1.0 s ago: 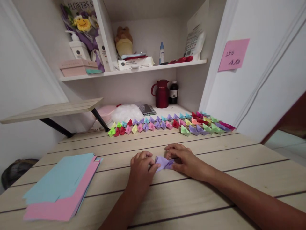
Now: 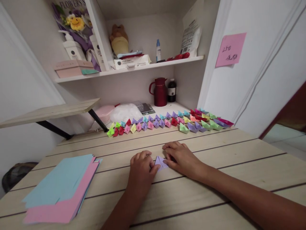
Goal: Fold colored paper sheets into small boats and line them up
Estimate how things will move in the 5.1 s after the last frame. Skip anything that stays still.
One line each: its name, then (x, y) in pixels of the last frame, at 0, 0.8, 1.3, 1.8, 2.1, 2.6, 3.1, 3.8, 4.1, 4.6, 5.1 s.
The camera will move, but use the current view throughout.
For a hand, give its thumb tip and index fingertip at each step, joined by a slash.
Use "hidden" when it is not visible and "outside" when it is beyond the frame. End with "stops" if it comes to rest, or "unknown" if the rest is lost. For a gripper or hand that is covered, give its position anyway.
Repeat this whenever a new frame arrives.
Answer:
purple folded paper: (161, 163) (164, 163) (160, 168) (154, 164) (155, 154) (152, 151) (152, 155) (161, 158) (159, 162) (153, 161) (156, 162)
left hand: (156, 166)/(154, 169) (157, 169)/(164, 162) (160, 176)/(163, 163) (150, 164)/(157, 163) (151, 161)/(145, 146) (155, 158)/(153, 160) (146, 155)/(146, 160) (157, 161)/(157, 160) (152, 157)/(151, 167) (148, 155)/(149, 166) (151, 157)/(150, 167)
right hand: (166, 161)/(169, 161) (170, 163)/(162, 159) (170, 173)/(162, 170) (158, 170)/(159, 167) (159, 155)/(160, 160) (153, 155)/(158, 161) (155, 154)/(158, 163) (158, 158)/(166, 161) (156, 157)/(162, 164) (155, 162)/(153, 160) (156, 162)/(155, 160)

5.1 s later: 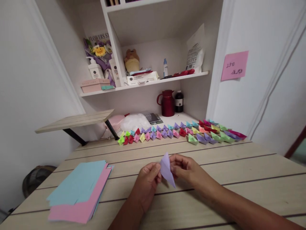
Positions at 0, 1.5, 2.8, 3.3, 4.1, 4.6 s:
purple folded paper: (167, 170) (170, 181) (172, 175) (174, 182) (177, 193) (176, 190)
left hand: (162, 165)/(161, 175) (161, 183)/(165, 178) (172, 183)/(169, 173) (174, 187)/(171, 186) (162, 180)/(159, 180) (158, 188)/(166, 183)
right hand: (167, 169)/(166, 168) (172, 178)/(174, 172) (180, 177)/(173, 173) (182, 182)/(173, 177) (184, 186)/(179, 185) (187, 183)/(179, 181)

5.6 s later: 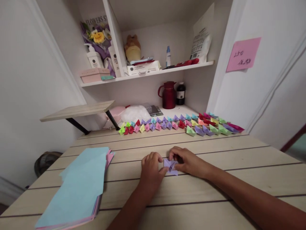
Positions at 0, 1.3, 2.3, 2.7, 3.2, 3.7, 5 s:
purple folded paper: (171, 167) (177, 170) (178, 171) (177, 169) (177, 166) (176, 166) (175, 175)
left hand: (165, 169)/(163, 164) (172, 180)/(174, 169) (172, 167)/(172, 170) (170, 166)/(170, 166) (168, 169)/(177, 162) (165, 171)/(173, 163) (164, 169)/(171, 168)
right hand: (176, 167)/(171, 162) (179, 170)/(172, 166) (177, 163)/(180, 165) (176, 161)/(181, 164) (179, 159)/(178, 160) (184, 160)/(175, 158) (177, 171)/(176, 168)

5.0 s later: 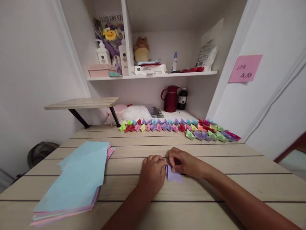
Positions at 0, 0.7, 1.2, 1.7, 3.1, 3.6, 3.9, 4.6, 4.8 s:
purple folded paper: (174, 174) (172, 177) (169, 172) (165, 164) (168, 156) (164, 162) (162, 163) stops
left hand: (163, 167)/(170, 167) (158, 166)/(161, 159) (166, 172)/(163, 169) (162, 162)/(160, 161) (157, 155)/(163, 156) (159, 163)/(159, 168) (159, 170)/(162, 168) (157, 163)/(156, 167) (157, 164)/(156, 167)
right hand: (175, 170)/(174, 167) (176, 170)/(174, 172) (171, 166)/(171, 168) (166, 161)/(167, 164) (170, 158)/(166, 151) (170, 162)/(166, 163) (169, 165)/(165, 167) (163, 161)/(163, 162) (162, 162)/(165, 162)

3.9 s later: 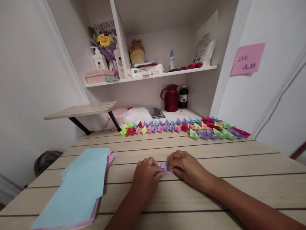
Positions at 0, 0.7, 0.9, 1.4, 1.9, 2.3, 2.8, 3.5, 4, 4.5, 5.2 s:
purple folded paper: (165, 168) (164, 167) (164, 167) (164, 167) (167, 165) (168, 165) (160, 168) (159, 174) (158, 169) (161, 166) (161, 157)
left hand: (163, 176)/(166, 173) (160, 168)/(159, 172) (161, 169)/(160, 172) (160, 170)/(157, 166) (169, 179)/(171, 163) (172, 182)/(167, 163) (166, 195)/(161, 171) (165, 198)/(160, 173) (161, 191)/(157, 171) (159, 170)/(163, 164) (159, 160)/(158, 159)
right hand: (173, 170)/(169, 172) (167, 165)/(167, 166) (165, 166)/(169, 167) (169, 167)/(169, 162) (169, 162)/(168, 163) (172, 160)/(165, 160) (170, 170)/(166, 171) unknown

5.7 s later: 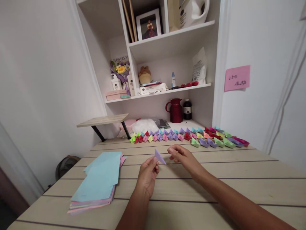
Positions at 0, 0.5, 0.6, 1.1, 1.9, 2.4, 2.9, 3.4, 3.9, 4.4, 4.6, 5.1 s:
purple folded paper: (159, 157) (167, 161) (168, 162) (168, 162) (168, 164) (167, 167) (162, 164) (165, 166) (164, 158) (160, 161) (160, 161) (161, 166)
left hand: (159, 159)/(158, 161) (165, 161)/(165, 163) (166, 161)/(166, 164) (165, 161)/(166, 164) (165, 162)/(168, 161) (164, 161)/(167, 161) (161, 158)/(162, 159) (164, 160)/(164, 159) (154, 154)/(154, 154) (158, 158)/(158, 161) (158, 158)/(158, 161) (161, 161)/(161, 169)
right hand: (170, 150)/(168, 153) (169, 162)/(164, 159) (169, 161)/(166, 159) (170, 161)/(166, 161) (169, 165)/(165, 162) (172, 165)/(163, 169) (170, 156)/(168, 147) (165, 167)/(171, 169) (165, 161)/(171, 168) (166, 157)/(167, 168) (166, 158)/(165, 165) (162, 170)/(166, 177)

